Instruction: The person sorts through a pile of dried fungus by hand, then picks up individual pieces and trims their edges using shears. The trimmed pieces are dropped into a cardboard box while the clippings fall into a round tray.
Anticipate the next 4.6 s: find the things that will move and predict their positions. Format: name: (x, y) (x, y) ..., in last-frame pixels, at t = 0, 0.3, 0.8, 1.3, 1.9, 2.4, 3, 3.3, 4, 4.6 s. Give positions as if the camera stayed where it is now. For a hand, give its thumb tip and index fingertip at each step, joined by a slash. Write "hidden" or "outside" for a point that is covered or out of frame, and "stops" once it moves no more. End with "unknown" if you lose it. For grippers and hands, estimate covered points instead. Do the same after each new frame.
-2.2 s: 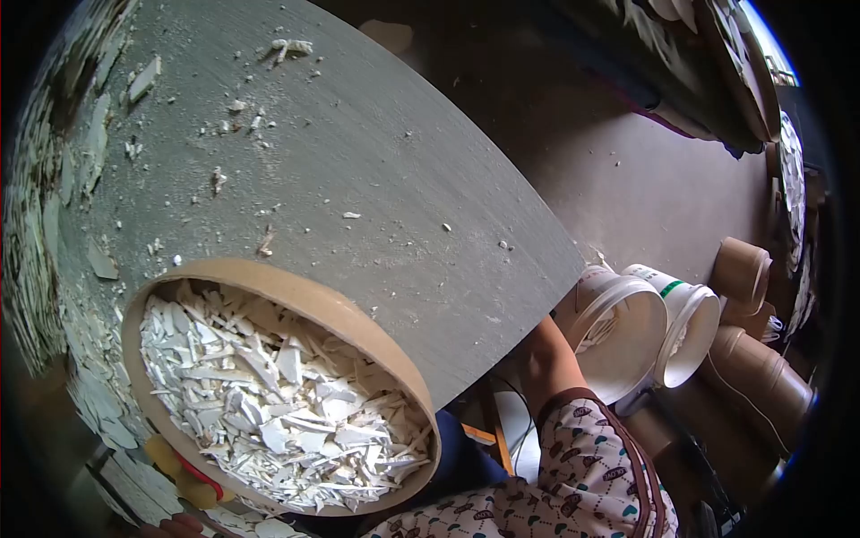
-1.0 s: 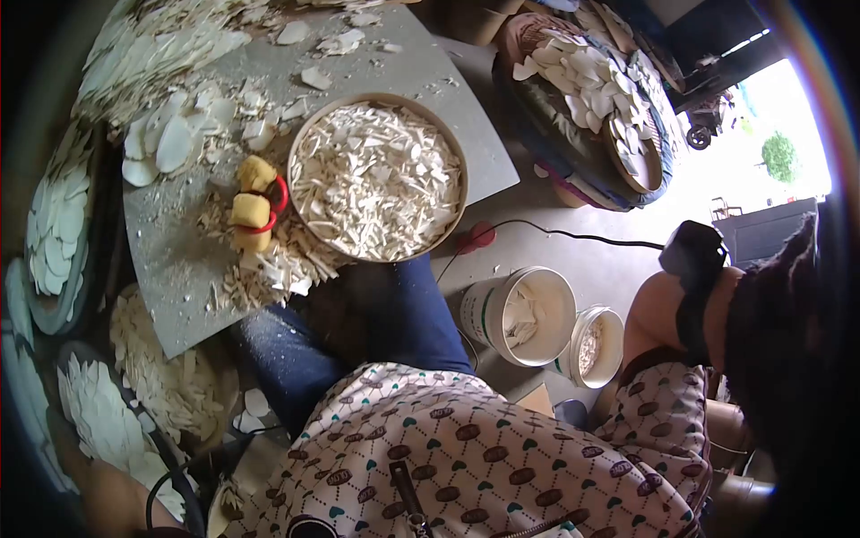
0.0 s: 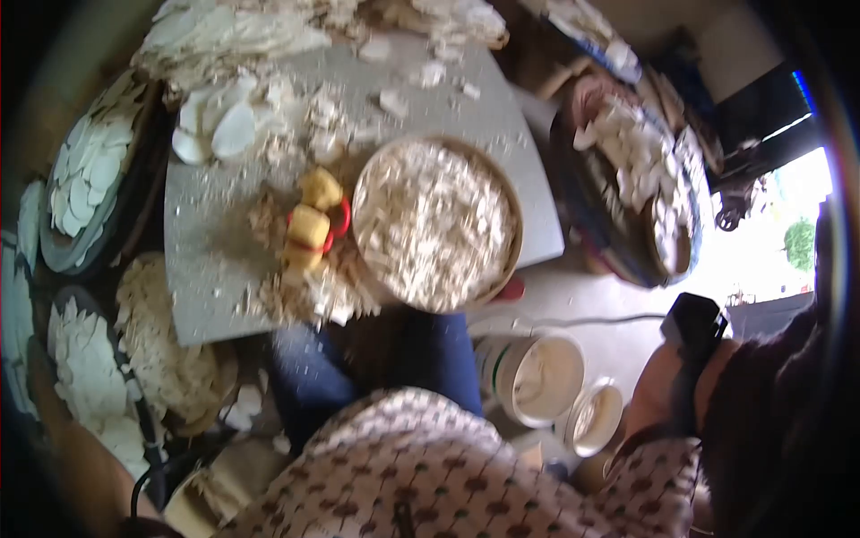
bunch of fungus slices with oval white top: hidden hidden hidden hidden hidden (276, 29) (266, 32) (263, 43) (262, 50) (254, 49)
right hand: (750, 327)/(770, 282) (727, 300)/(747, 254) (767, 250)/(778, 203) unknown

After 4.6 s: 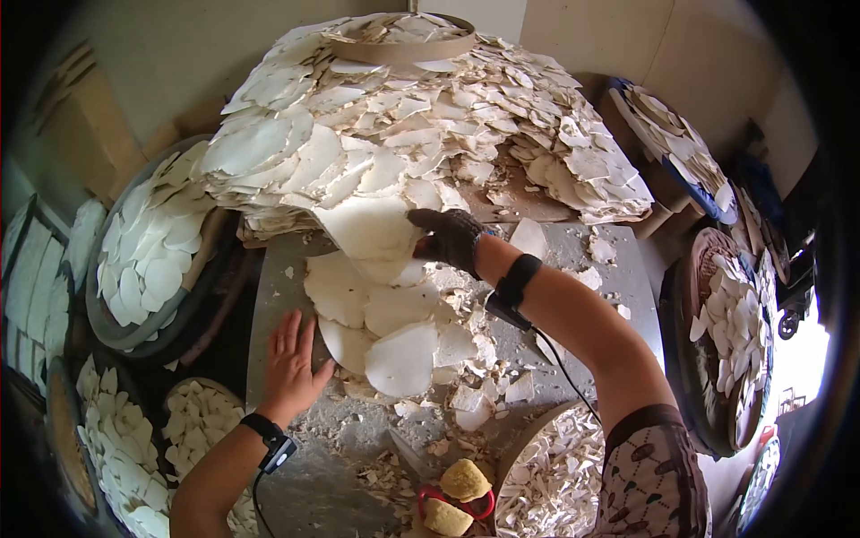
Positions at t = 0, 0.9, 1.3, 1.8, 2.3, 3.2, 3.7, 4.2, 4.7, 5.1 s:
bunch of fungus slices with oval white top: (376, 231) (411, 300) (459, 438) (459, 438) (459, 438) (459, 438) (459, 438) (459, 438) hidden hidden
broad ragged white fungus slice: hidden hidden hidden (378, 179) (391, 197) (421, 396) hidden hidden hidden hidden
large straight-edged fungus slice: hidden (380, 239) (380, 239) (380, 239) (380, 239) (382, 246) (436, 374) (442, 388) stops
left hand: (329, 363)/(310, 321) (330, 364)/(310, 322) (330, 362)/(310, 322) (329, 364)/(311, 321) (328, 362)/(308, 321) (328, 362)/(309, 319) (328, 363)/(310, 322) (347, 366)/(327, 321) (322, 364)/(307, 321) (330, 362)/(310, 319)
right hand: (419, 217)/(414, 227) (445, 281)/(446, 276) (496, 284)/(507, 294) (377, 187)/(377, 166) (399, 209)/(398, 202) (387, 197)/(402, 203) (460, 295)/(453, 276) (464, 359)/(451, 336) (395, 424)/(375, 393) (435, 196)/(436, 196)

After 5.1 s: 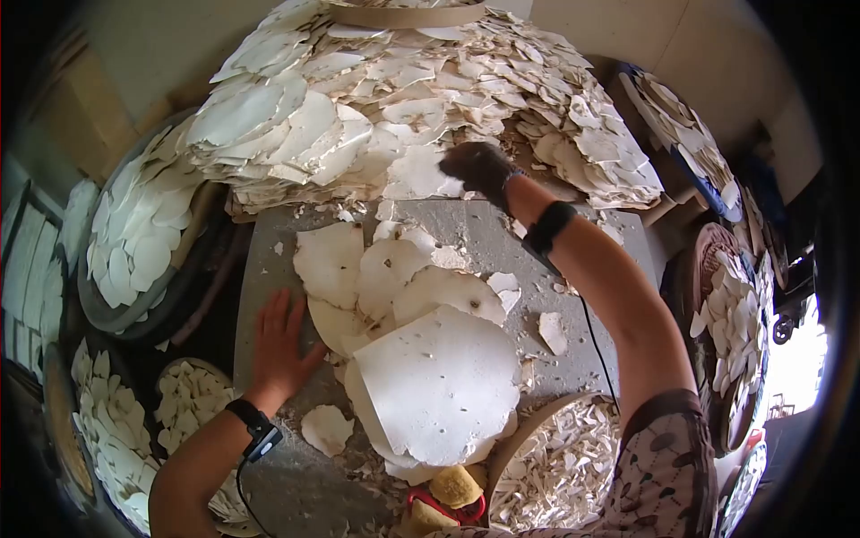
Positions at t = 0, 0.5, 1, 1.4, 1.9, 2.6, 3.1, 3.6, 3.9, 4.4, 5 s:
oblong white fungus slice: (422, 172) (417, 174) (434, 186) (450, 225) (483, 368) stops
round white fungus slice: hidden hidden hidden hidden hidden (382, 162) (383, 160) (381, 171) (418, 241) (423, 427) (423, 427)
right hand: (438, 169)/(438, 170) (429, 157)/(442, 157) (475, 189)/(463, 177) (520, 223)/(506, 211) (403, 199)/(405, 192) (382, 194)/(380, 192) (400, 164)/(394, 145) (411, 179)/(398, 169) (470, 225)/(451, 217) (499, 153)/(503, 151) (487, 128)/(494, 137)

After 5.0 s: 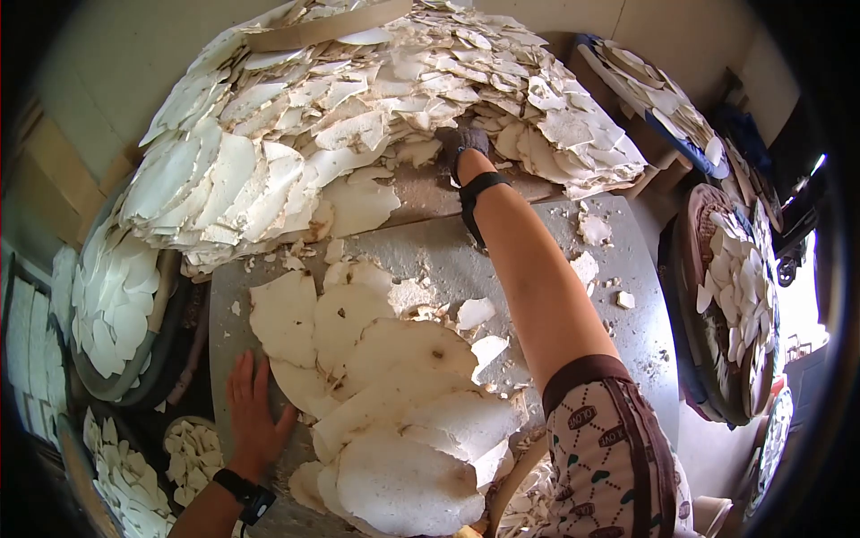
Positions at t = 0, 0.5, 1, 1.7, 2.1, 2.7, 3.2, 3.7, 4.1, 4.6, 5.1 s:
bunch of small broken fungus slices: hidden hidden hidden hidden hidden (380, 171) (385, 229) (408, 477) stops
bunch of angular brown-stained fungus slices: hidden hidden hidden hidden hidden hidden hidden (342, 132) (353, 124) (361, 136) (399, 249)
right hand: (439, 131)/(450, 140) (438, 136)/(444, 131) (446, 160)/(446, 157) (423, 160)/(429, 147) (427, 188)/(425, 192) (395, 179)/(395, 158) (388, 240)/(374, 244) (374, 154)/(367, 161) (366, 89)/(374, 102) (375, 133)/(382, 133) (435, 257)/(420, 232)

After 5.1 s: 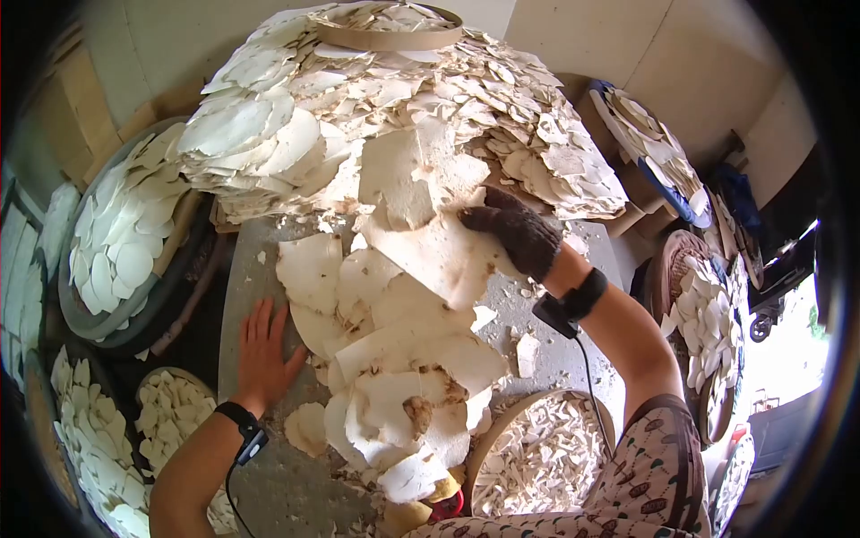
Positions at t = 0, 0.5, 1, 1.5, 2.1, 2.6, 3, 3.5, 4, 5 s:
bunch of angular brown-stained fungus slices: (430, 222) (402, 382) stops
bunch of curved brown-edged fungus slices: hidden hidden hidden (430, 118) (414, 120) (410, 121) (408, 127) (427, 265) (403, 330) (403, 330)
right hand: (467, 222)/(455, 207) (453, 396)/(451, 368) (420, 162)/(420, 151) (450, 125)/(460, 130) (436, 111)/(439, 123) (434, 100)/(444, 116) (431, 120)/(444, 132) (456, 242)/(432, 232) (461, 169)/(456, 175) (440, 160)/(452, 141)

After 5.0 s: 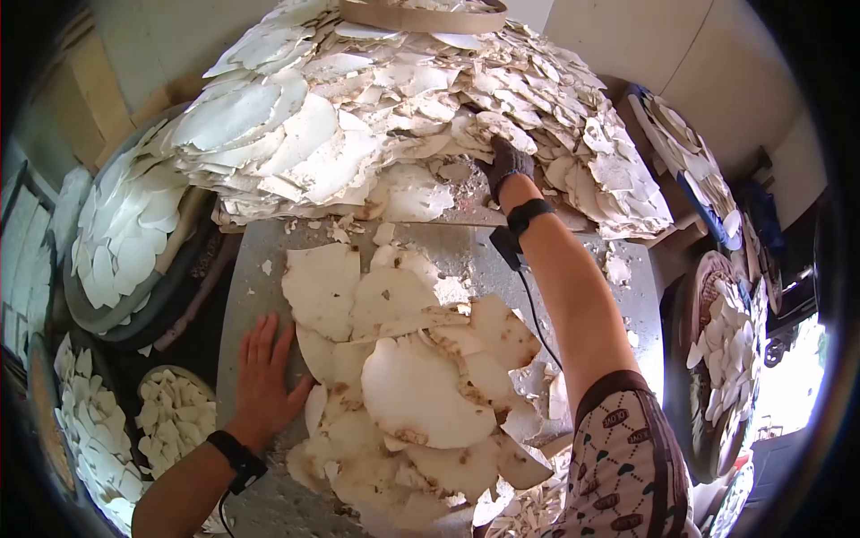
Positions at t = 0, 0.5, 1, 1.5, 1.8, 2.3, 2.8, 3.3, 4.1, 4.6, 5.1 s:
bunch of angular brown-stained fungus slices: (423, 484) (423, 484) (423, 484) (423, 484) (423, 484) (406, 489) (393, 488) (389, 492) outside stops
bunch of round brown-centered fungus slices: (486, 137) (512, 203) (418, 442) (375, 447) (375, 447) (393, 430) (361, 417) (367, 390) stops
squarish cream fungus slice: (321, 288) (321, 288) (321, 288) (321, 288) (321, 288) (321, 288) (295, 342) (290, 378) stops
left hand: (302, 381)/(288, 327) (304, 383)/(284, 333) (305, 383)/(286, 337) (302, 380)/(286, 336) (259, 367)/(269, 328) (387, 526)/(350, 387) (352, 532)/(312, 470) outside/(328, 499) outside outside outside
right hand: (478, 163)/(492, 141) (574, 205)/(552, 196) (519, 459)/(487, 430) outside/(535, 531) outside unknown

